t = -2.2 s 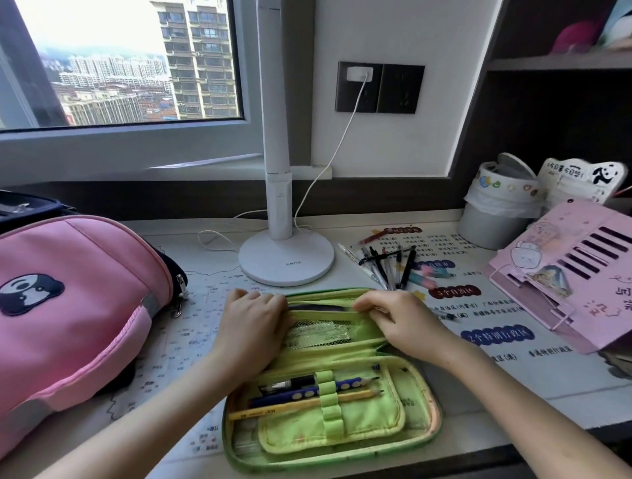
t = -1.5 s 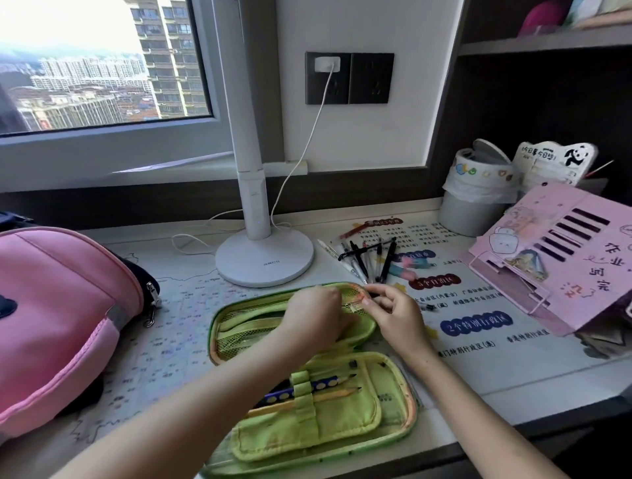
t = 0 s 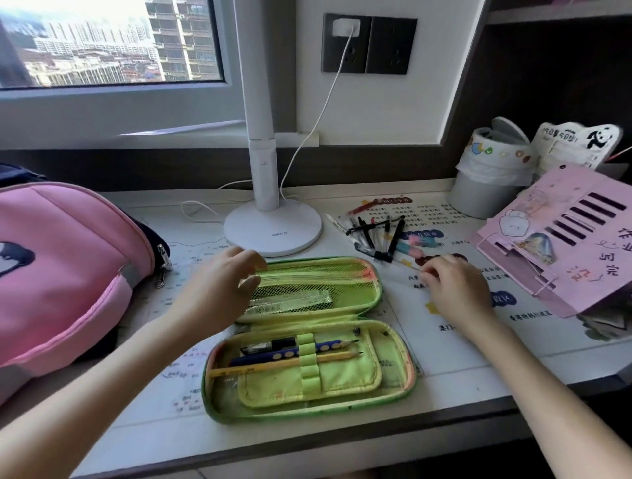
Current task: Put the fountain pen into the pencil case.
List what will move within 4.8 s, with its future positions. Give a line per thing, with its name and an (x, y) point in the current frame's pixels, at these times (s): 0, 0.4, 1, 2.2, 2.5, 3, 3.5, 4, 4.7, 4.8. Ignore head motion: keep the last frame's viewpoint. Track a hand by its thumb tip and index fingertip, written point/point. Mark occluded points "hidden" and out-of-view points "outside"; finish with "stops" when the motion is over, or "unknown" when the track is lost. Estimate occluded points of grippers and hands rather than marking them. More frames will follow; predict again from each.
clear gel pen with black grip: (413, 266) (285, 351) (202, 383) (309, 373) (297, 374) stops
black pen: (396, 238) (396, 238) (396, 238) (396, 238) (390, 232) (396, 229) (302, 338) (235, 396) (240, 391) (235, 389)
left hand: (259, 271)/(267, 260) (248, 294)/(249, 302) (190, 380)/(193, 384) (283, 361)/(271, 352) (267, 316)/(263, 314) (281, 307)/(282, 303) (271, 339)/(289, 327) (225, 403)/(233, 393) (229, 401)/(234, 398) (225, 399)/(229, 396)
right hand: (424, 272)/(426, 272) (337, 353)/(336, 354) (333, 318)/(325, 329) (393, 251)/(392, 254) (383, 235)/(397, 254) (394, 250)/(394, 255) (338, 334)/(328, 339) (334, 338)/(329, 350) (336, 345)/(332, 351) (335, 345)/(331, 351)

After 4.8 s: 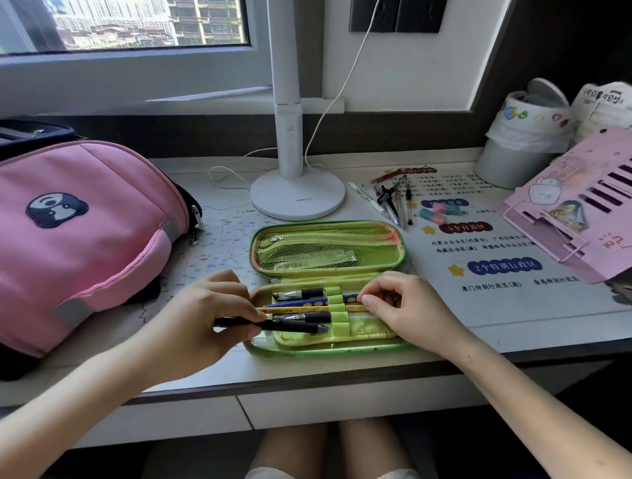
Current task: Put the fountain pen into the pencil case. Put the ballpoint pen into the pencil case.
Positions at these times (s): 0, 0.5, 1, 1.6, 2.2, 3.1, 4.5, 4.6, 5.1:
black pen: (272, 325) (316, 326) (307, 324) (323, 327) stops
bunch of black and white pens: (389, 198) (389, 198) (389, 198) (389, 198) (389, 198) (384, 189) (306, 287) (307, 294) (315, 314)
left hand: (262, 334)/(266, 332) (304, 329)/(309, 340) (258, 320)/(257, 317) (298, 327)/(287, 316) (316, 288)/(324, 257) (327, 201)/(331, 185) (303, 311)/(295, 293) (308, 310)/(298, 283) (282, 337)/(282, 324)
right hand: (361, 296)/(357, 302) (362, 295)/(355, 300) (358, 304)/(356, 306) (360, 298)/(355, 300) (373, 282)/(364, 258) (361, 196)/(390, 187) (304, 293)/(282, 265) (311, 295)/(287, 267) (334, 280)/(314, 271)

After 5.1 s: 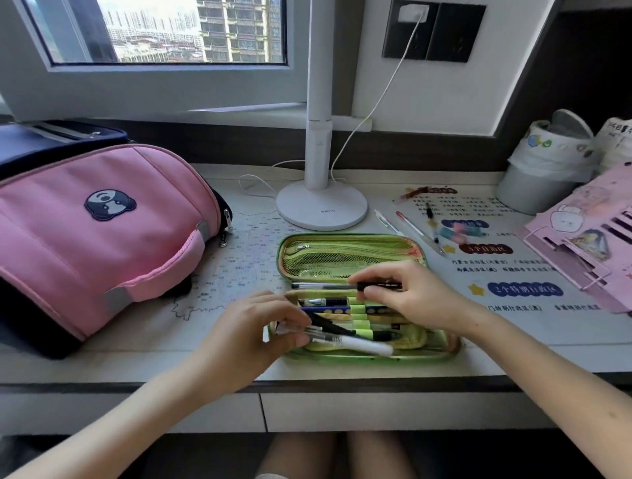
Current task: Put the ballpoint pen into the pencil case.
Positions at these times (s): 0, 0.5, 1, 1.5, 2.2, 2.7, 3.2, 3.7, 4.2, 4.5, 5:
bunch of black and white pens: (338, 321) (337, 329) (340, 333) (336, 343) stops
pair of red and black gel pens: (426, 228) (426, 228) (426, 228) (421, 214) (448, 214) (453, 220) (444, 223) (457, 209) (364, 251) (324, 296) (313, 314)
slim white pen: (390, 224) (390, 224) (390, 224) (390, 224) (403, 237) (369, 234) (359, 230) (392, 204) (356, 298) (336, 288) (336, 288)
left hand: (309, 340)/(310, 328) (324, 354)/(301, 349) (317, 329)/(297, 331) (340, 234)/(335, 239) (384, 223)/(390, 223) (375, 233)/(386, 228) (353, 228)/(367, 234) (363, 219)/(366, 213) (316, 289)/(324, 289) (300, 263)/(309, 268) (301, 276)/(316, 266)
right hand: (360, 290)/(342, 280) (356, 304)/(346, 299) (339, 311)/(334, 312) (417, 227)/(427, 228) (443, 225)/(443, 231) (447, 229)/(445, 237) (435, 235)/(434, 235) (452, 220)/(451, 219) (381, 273)/(378, 271) (344, 296)/(340, 297) (323, 320)/(321, 299)

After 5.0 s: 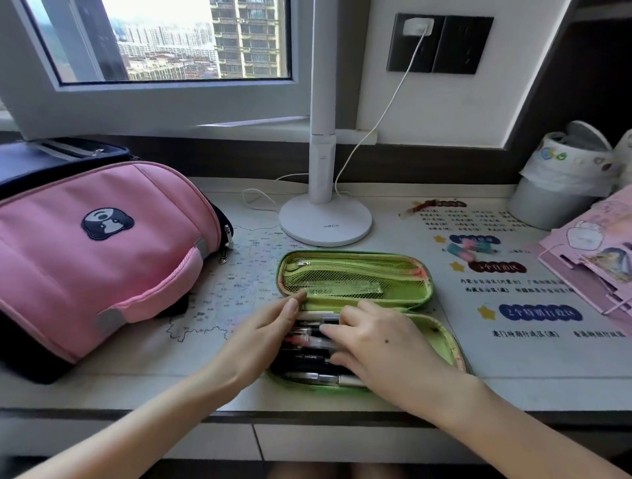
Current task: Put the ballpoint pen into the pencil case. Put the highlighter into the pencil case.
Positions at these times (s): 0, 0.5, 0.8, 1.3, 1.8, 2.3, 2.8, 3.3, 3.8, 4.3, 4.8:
green pencil case: (360, 318) (360, 318) (360, 318) (360, 318) (360, 318) (357, 324) (354, 320) (361, 315) (372, 345) (368, 348) (368, 354)
pair of red and black gel pens: (311, 338) (340, 347) (340, 347) (340, 347) (340, 347) (340, 347) (340, 347) (340, 347) (340, 347) (340, 347) hidden
dark red pen: (417, 208) (417, 208) (414, 207) (387, 239) (344, 325) (344, 325) (344, 325) (344, 325) (344, 325) (344, 325) hidden
pink and blue mini highlighters: (468, 249) (468, 249) (468, 249) (468, 249) (468, 249) (461, 251) (432, 327) (435, 349) (449, 371) (435, 353) hidden
left hand: (298, 299)/(314, 288) (314, 220)/(322, 229) (322, 208)/(330, 213) (307, 223)/(312, 226) (294, 243)/(292, 237) (312, 251)/(313, 252) (323, 252)/(316, 254) (328, 229)/(331, 231) (320, 350)/(339, 320) (329, 318)/(338, 294) (319, 403)/(373, 301)
right hand: (320, 346)/(318, 323) (428, 230)/(415, 215) (415, 213)/(410, 205) (381, 242)/(377, 242) (382, 265)/(375, 256) (449, 253)/(461, 249) (414, 318)/(436, 322) (426, 332)/(441, 360) (467, 335)/(452, 305) (444, 358)/(453, 325) (414, 399)/(402, 307)

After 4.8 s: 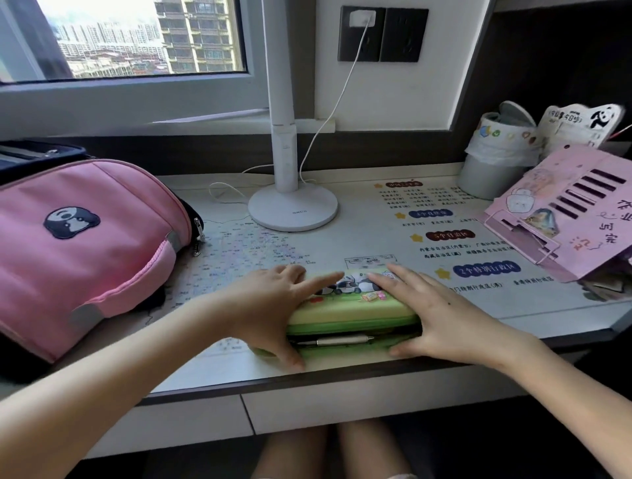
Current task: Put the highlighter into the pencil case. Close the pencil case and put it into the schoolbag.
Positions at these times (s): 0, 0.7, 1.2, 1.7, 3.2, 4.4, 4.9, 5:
green pencil case: (341, 316) (337, 278) (336, 275) (340, 278) (341, 267) (392, 261) (402, 253) (402, 253)
pink and navy schoolbag: (89, 252) (89, 252) (89, 252) (89, 252) (89, 252) (89, 252) (27, 263) (39, 262)
left hand: (301, 366)/(342, 271) (329, 269)/(336, 247) (283, 248)/(291, 257) (264, 310)/(273, 319) (331, 257)/(331, 242) (259, 254)/(261, 232) (50, 219)/outside (29, 228)/outside
right hand: (385, 351)/(367, 271) (329, 313)/(328, 237) (330, 311)/(328, 242) (327, 311)/(328, 242) (430, 289)/(437, 294) (379, 275)/(393, 225) (211, 236)/(213, 223) (201, 236)/(199, 230)

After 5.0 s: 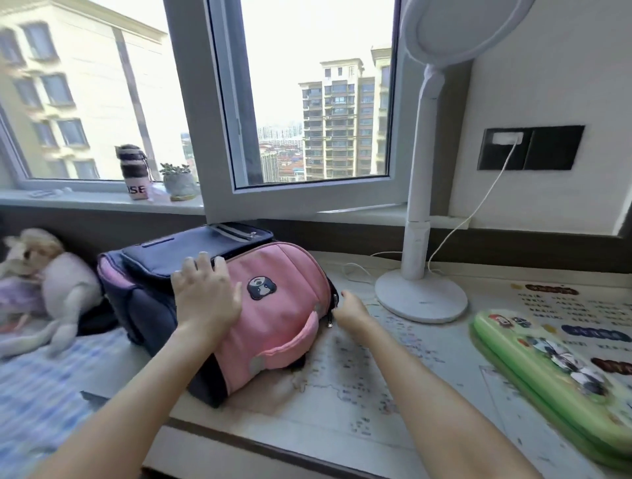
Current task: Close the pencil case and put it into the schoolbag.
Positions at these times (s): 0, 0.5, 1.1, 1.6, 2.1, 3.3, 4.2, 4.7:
green pencil case: (558, 380) (558, 380) (558, 380) (558, 380) (558, 380) (558, 380) (552, 384) (457, 388)
pink and navy schoolbag: (222, 306) (223, 309) (329, 324) (313, 312) (314, 321) (309, 353) (336, 356) (334, 360)
left hand: (239, 287)/(215, 273) (228, 288)/(207, 282) (301, 311)/(295, 281) (250, 273)/(274, 277) (211, 275)/(248, 263) (300, 388)/(313, 405) (277, 319)/(280, 272) (267, 251)/(272, 245)
right hand: (336, 310)/(334, 304) (344, 307)/(342, 295) (471, 355)/(467, 336) (394, 229)/(389, 219) (260, 285)/(243, 276) (346, 310)/(357, 317) (528, 414)/(559, 337) (467, 432)/(432, 321)

